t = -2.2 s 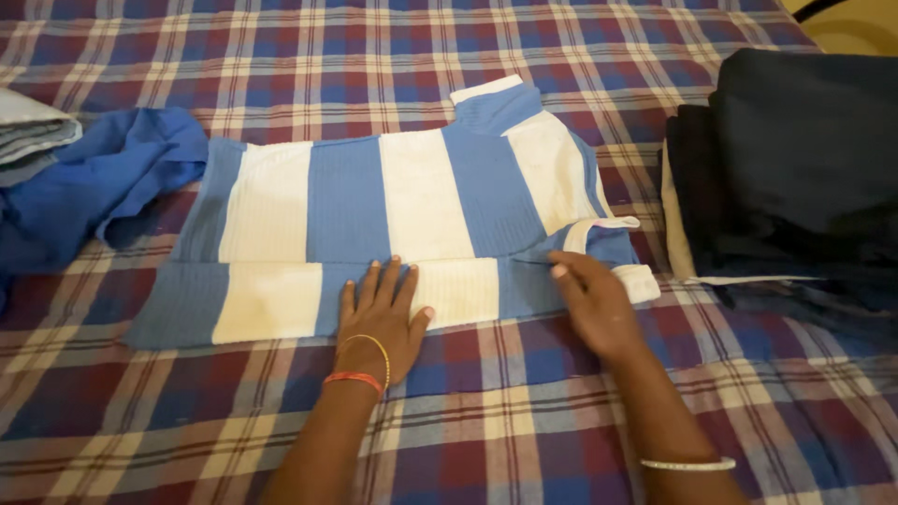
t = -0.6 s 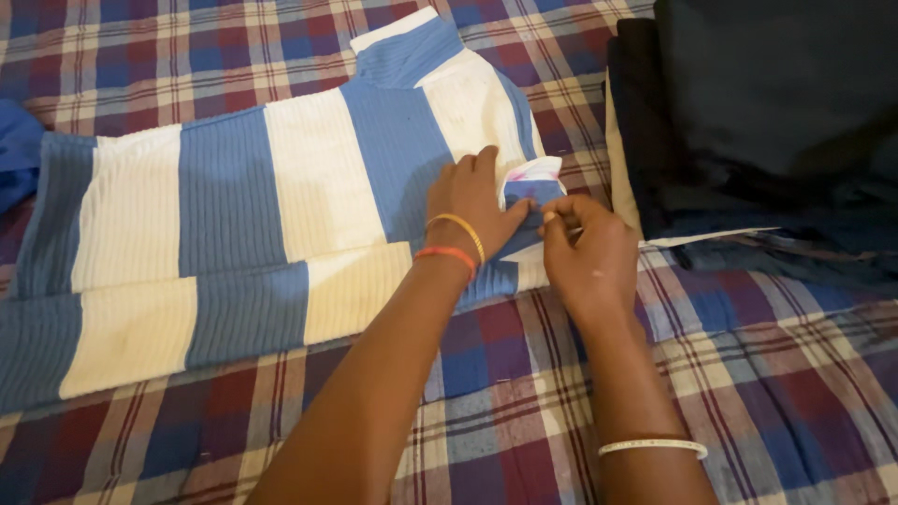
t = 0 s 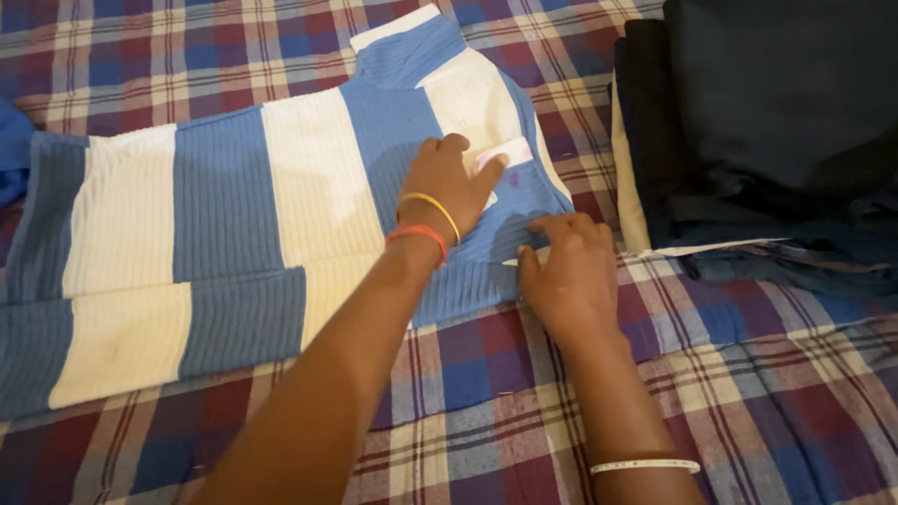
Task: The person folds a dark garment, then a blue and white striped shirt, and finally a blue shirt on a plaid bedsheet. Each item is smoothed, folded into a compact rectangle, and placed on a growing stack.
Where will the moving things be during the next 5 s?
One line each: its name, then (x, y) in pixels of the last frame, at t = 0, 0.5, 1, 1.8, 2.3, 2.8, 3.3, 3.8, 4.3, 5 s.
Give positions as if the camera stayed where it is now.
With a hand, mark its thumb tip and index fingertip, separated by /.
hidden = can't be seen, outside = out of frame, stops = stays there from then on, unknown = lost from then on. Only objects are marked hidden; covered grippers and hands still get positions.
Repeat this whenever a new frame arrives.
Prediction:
left hand: (500, 170)/(467, 152) (445, 182)/(436, 173) (468, 222)/(488, 213) (467, 245)/(459, 212) (441, 239)/(448, 211) (486, 284)/(491, 235) (352, 221)/(336, 169) (341, 218)/(322, 169) (338, 218)/(319, 168) (137, 175)/(107, 138)
right hand: (529, 250)/(536, 224) (522, 250)/(536, 220) (549, 232)/(549, 211) (581, 222)/(581, 199) (576, 238)/(574, 217) (566, 237)/(571, 207) (468, 211)/(484, 188) (436, 193)/(468, 147) (411, 170)/(444, 124) (365, 155)/(392, 111)

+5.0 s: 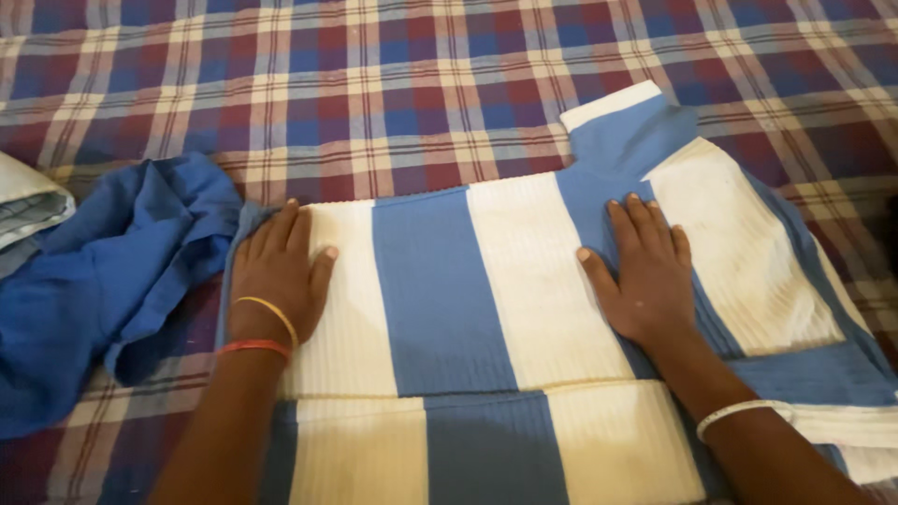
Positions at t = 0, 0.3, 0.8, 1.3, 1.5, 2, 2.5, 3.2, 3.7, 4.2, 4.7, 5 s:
blue and white striped shirt: (519, 330) (524, 327) (528, 333) (526, 326) (521, 334) (516, 324) (516, 324) (516, 324) (519, 338) (525, 382) (530, 394) (521, 383)
crumpled blue buttoned shirt: (98, 288) (98, 288) (69, 308) (82, 270) stops
left hand: (329, 253)/(305, 211) (295, 230)/(294, 209) (253, 228)/(231, 211) (299, 222)/(273, 201) (302, 225)/(277, 190) (377, 247)/(354, 202) (366, 249)/(335, 203) (352, 241)/(314, 198) (247, 238)/(254, 233) (232, 314)/(246, 307) (505, 339)/(479, 283) (541, 328)/(515, 269)
right hand: (584, 255)/(618, 205) (588, 261)/(617, 215) (591, 264)/(615, 225) (592, 263)/(612, 227) (594, 263)/(614, 228) (592, 258)/(613, 220) (585, 239)/(609, 204) (594, 210)/(621, 159) (608, 204)/(610, 173) (680, 297)/(687, 273) (692, 330)/(698, 301) (750, 289)/(794, 272)

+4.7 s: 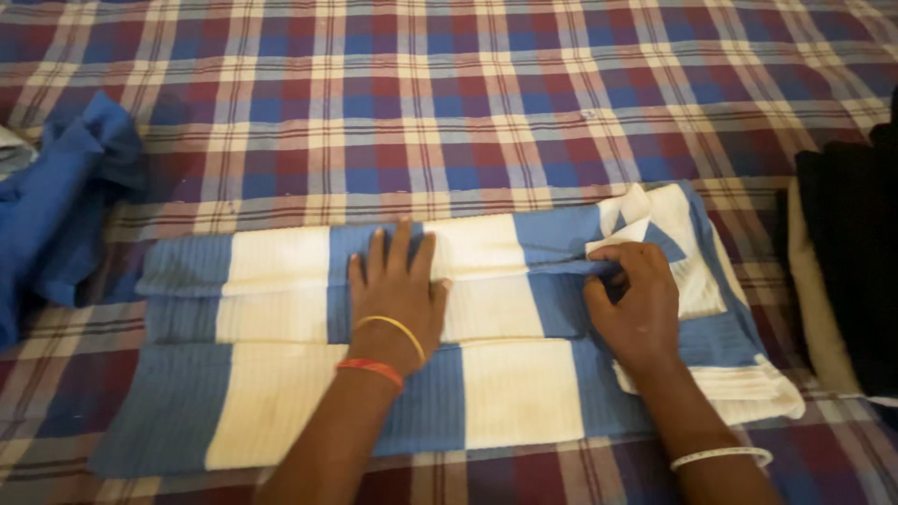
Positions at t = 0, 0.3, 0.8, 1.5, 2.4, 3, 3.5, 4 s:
blue and white striped shirt: (456, 334) (456, 328) (431, 334) (444, 313) (447, 322) (444, 314) (439, 302) (442, 305)
left hand: (436, 285)/(417, 236) (469, 277)/(449, 225) (615, 273)/(606, 242) (611, 320)/(610, 306) (623, 259)/(615, 243) (588, 234)/(574, 207) (568, 221)/(551, 191) (554, 235)/(547, 208)
right hand: (596, 279)/(601, 253) (645, 244)/(683, 230) (702, 237)/(707, 228) (677, 238)/(669, 248) (679, 250)/(662, 242) (658, 239)/(661, 240) (685, 226)/(674, 236) (655, 246)/(666, 251)

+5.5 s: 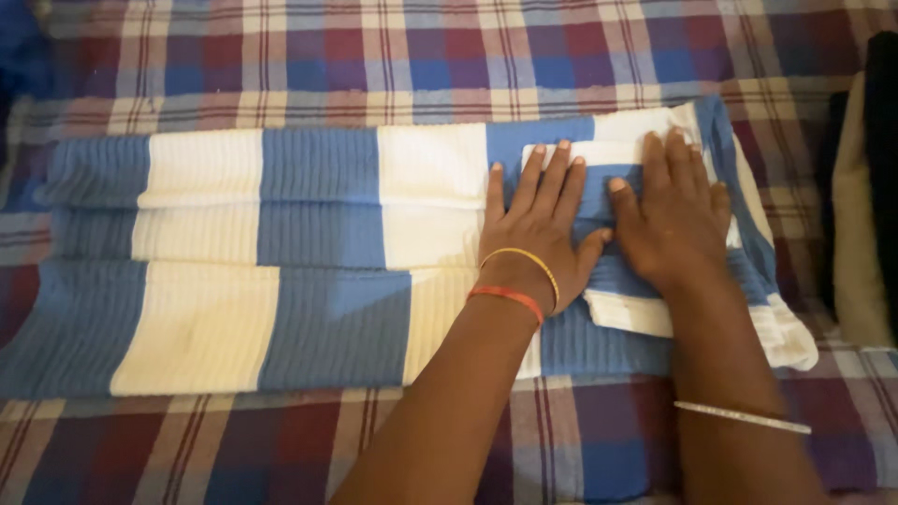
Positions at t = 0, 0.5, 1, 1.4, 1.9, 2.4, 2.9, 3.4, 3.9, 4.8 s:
left hand: (601, 235)/(575, 161) (461, 218)/(427, 151) (244, 223)/(187, 168) (245, 221)/(190, 168) (195, 202)/(153, 157) (229, 204)/(180, 156) (230, 202)/(181, 154) (228, 197)/(180, 148) (314, 228)/(272, 171) (166, 222)/(104, 185)
right hand: (616, 187)/(658, 139) (624, 188)/(663, 139) (656, 188)/(689, 150) (500, 184)/(530, 140) (389, 215)/(420, 158) (385, 216)/(420, 157) (387, 219)/(421, 163) (390, 220)/(424, 164) (346, 250)/(371, 187) (305, 249)/(322, 192)

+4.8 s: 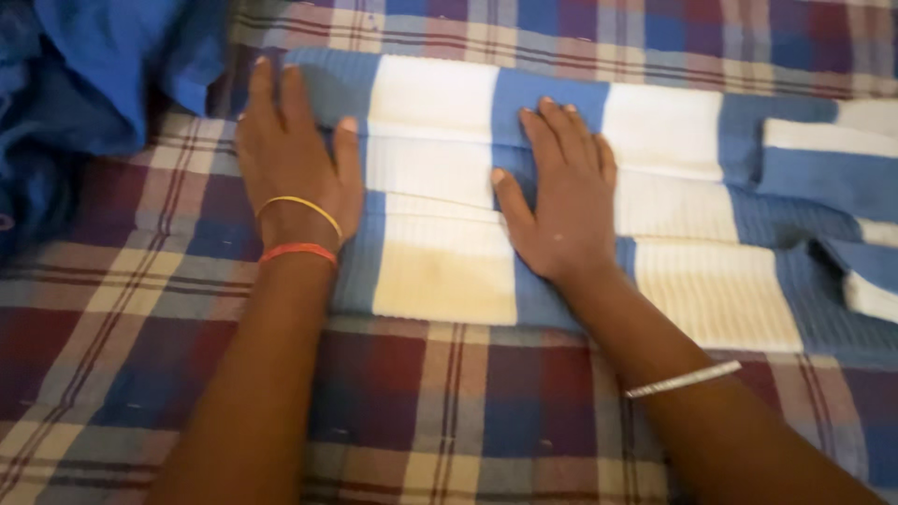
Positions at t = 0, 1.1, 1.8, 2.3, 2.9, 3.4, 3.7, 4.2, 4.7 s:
blue and white striped shirt: (603, 203) (641, 217) (727, 228) (732, 221) (754, 226) (730, 219) (747, 221) (745, 224) (756, 215)
left hand: (346, 126)/(290, 72) (337, 141)/(315, 111) (551, 205)/(522, 119) (540, 198)/(508, 119) (590, 131)/(577, 72) (544, 351)/(527, 287) (537, 342)/(534, 305) (505, 326)/(508, 286) (474, 292)/(475, 256)
right hand: (503, 178)/(532, 116) (531, 175)/(547, 126) (654, 192)/(629, 175) (639, 205)/(625, 183) (653, 228)/(665, 200) (612, 224)/(617, 210) (621, 221)/(623, 209) (626, 218)/(629, 198) (626, 193)/(633, 168)

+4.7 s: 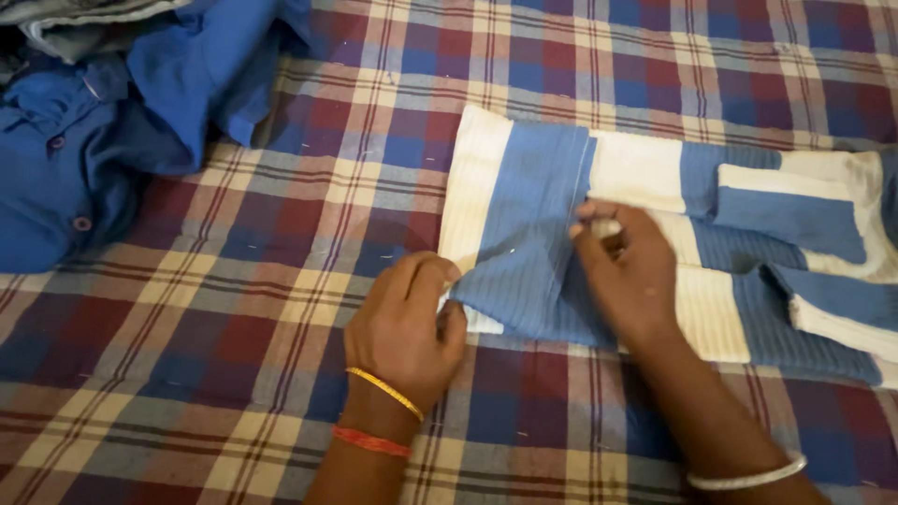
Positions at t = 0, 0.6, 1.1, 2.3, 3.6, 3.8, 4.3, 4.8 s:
blue and white striped shirt: (666, 250) (644, 258) (631, 259) (612, 255) (626, 249) stops
left hand: (448, 299)/(449, 268) (428, 304)/(441, 284) (432, 298)/(442, 280) (427, 302)/(430, 288) (458, 292)/(412, 224) (458, 293)/(411, 226) (460, 297)/(410, 231) (466, 289)/(410, 223)
right hand: (573, 231)/(579, 212) (480, 187)/(505, 128) (500, 160)/(522, 139) (436, 117)/(449, 122) (414, 186)/(432, 121) (411, 190)/(429, 127) (413, 180)/(440, 117) (415, 143)/(448, 92)

